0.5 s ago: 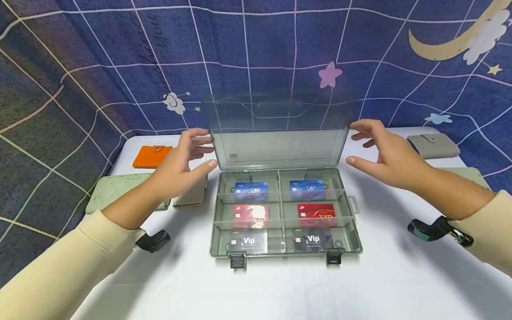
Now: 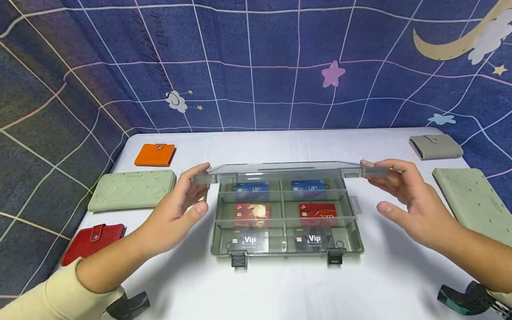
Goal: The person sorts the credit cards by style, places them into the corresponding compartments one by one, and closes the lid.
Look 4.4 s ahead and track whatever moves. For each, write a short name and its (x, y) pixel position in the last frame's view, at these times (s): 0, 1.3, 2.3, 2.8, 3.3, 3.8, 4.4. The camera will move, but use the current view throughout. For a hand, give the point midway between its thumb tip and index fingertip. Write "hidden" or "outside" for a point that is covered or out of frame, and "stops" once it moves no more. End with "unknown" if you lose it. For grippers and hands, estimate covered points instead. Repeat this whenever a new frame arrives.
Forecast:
translucent gray organizer box lid: (284, 172) (286, 199) stops
left hand: (205, 184) (235, 235) (239, 227) (239, 226) (251, 230) (315, 242) (328, 236)
right hand: (368, 182) (327, 228) (240, 218) (239, 218) (276, 230) (321, 231) (325, 223)

